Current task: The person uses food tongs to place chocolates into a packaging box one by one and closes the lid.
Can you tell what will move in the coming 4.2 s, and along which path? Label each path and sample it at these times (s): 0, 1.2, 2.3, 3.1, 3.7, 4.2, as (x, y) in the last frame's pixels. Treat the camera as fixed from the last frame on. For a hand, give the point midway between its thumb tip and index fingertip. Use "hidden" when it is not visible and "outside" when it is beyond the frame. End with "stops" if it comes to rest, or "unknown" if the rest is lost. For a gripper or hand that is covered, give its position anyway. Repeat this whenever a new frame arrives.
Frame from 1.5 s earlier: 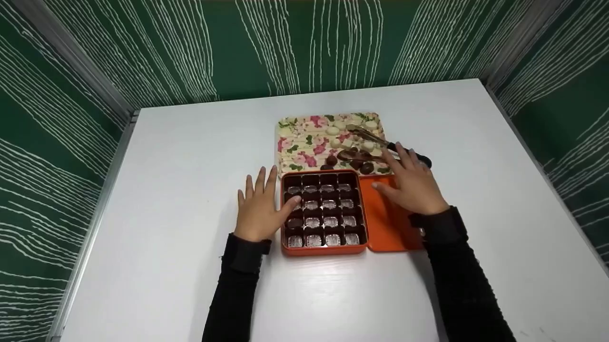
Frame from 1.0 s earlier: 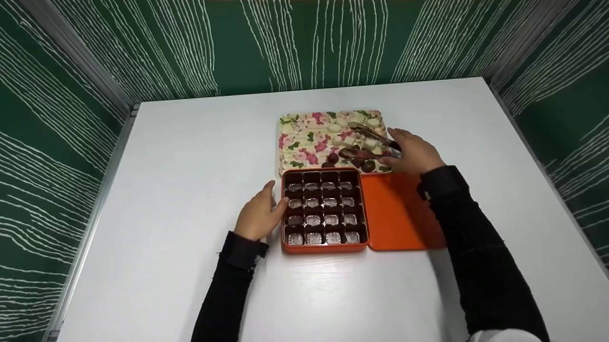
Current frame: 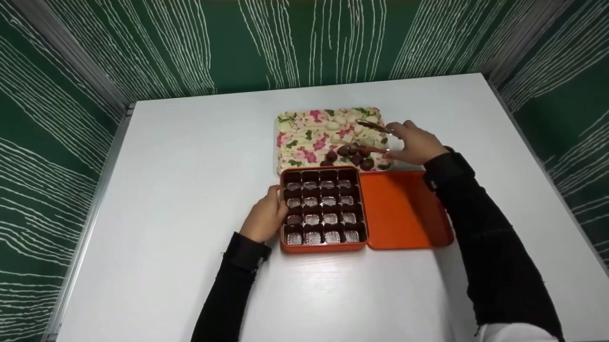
metal food tongs with black loop handle: (392, 140) (407, 138) (404, 128) (323, 151) (305, 158) (303, 159)
round brown chocolate: (367, 164) (367, 164) (357, 150) (290, 179) hidden hidden
right hand: (398, 141) (414, 144) (409, 139) (329, 157) (315, 167) (313, 167)

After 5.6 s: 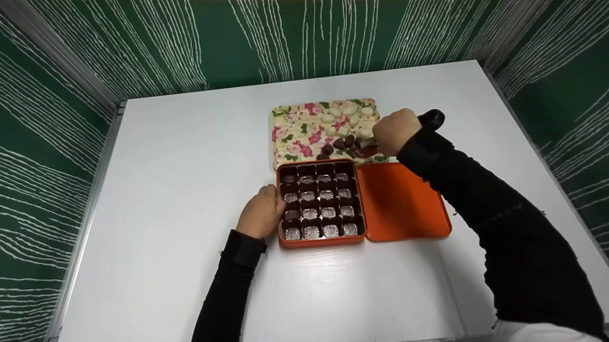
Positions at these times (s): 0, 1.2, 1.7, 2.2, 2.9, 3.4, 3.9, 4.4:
metal food tongs with black loop handle: (395, 134) (389, 131) (381, 122) (349, 141) (326, 149) (317, 152) (334, 138) (354, 123)
brown chocolate piece: (354, 151) (351, 151) (337, 145) (310, 169) hidden hidden hidden (306, 179)
right hand: (400, 139) (392, 138) (385, 130) (354, 147) (330, 156) (322, 160) unknown

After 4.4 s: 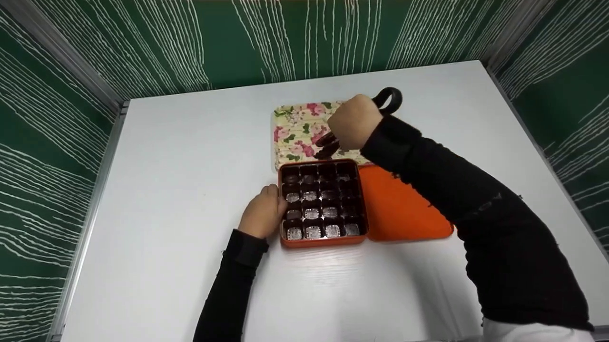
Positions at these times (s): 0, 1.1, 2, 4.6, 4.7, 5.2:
metal food tongs with black loop handle: (356, 123) (399, 126) (397, 116) (344, 145) (347, 140) (364, 123)
round brown chocolate: (363, 143) (363, 143) (353, 139) hidden hidden (327, 178)
right hand: (362, 134) (402, 133) (398, 132) (349, 151) (351, 149) (369, 133)

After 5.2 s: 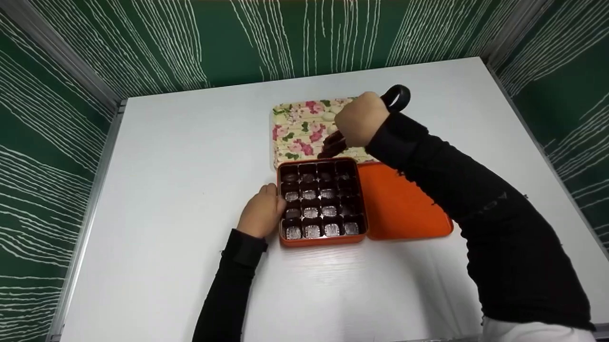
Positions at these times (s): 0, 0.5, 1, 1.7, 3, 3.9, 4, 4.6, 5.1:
metal food tongs with black loop handle: (363, 122) (382, 118) (372, 123) (375, 122) (373, 141) (358, 147) (359, 146) (383, 127) (396, 121)
dark heart-shaped chocolate: (339, 142) (339, 142) (339, 142) (341, 145) (342, 169) hidden hidden (343, 175) (343, 175)
right hand: (368, 131) (385, 129) (376, 127) (380, 129) (377, 147) (365, 154) (365, 153) (386, 143) (401, 132)

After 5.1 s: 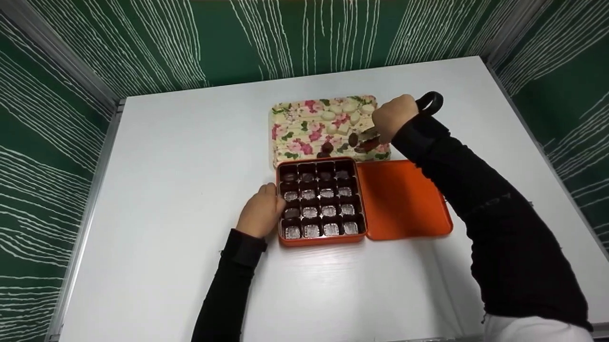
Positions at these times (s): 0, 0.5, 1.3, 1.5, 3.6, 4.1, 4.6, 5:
metal food tongs with black loop handle: (396, 121) (391, 122) (382, 122) (383, 119) hidden hidden (319, 141) (359, 113)
oval brown chocolate: (353, 140) (353, 140) (347, 144) (346, 144) hidden hidden (289, 193) (289, 193)
right hand: (401, 131) (392, 134) (385, 131) (387, 130) unknown

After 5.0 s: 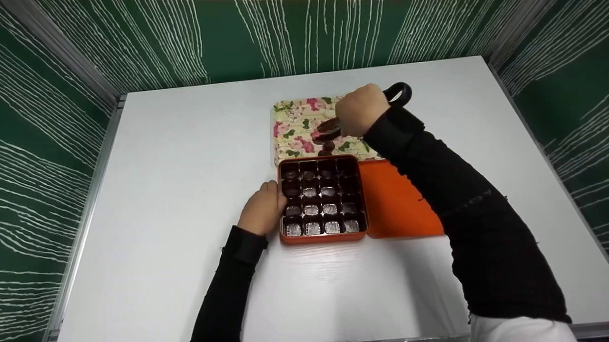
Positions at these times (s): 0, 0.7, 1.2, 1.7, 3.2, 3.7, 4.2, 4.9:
metal food tongs with black loop handle: (362, 111) (363, 125) (364, 125) (367, 119) hidden hidden (339, 143) hidden
dark round chocolate: (328, 146) (328, 146) (329, 146) (326, 145) hidden hidden (310, 192) (310, 192)

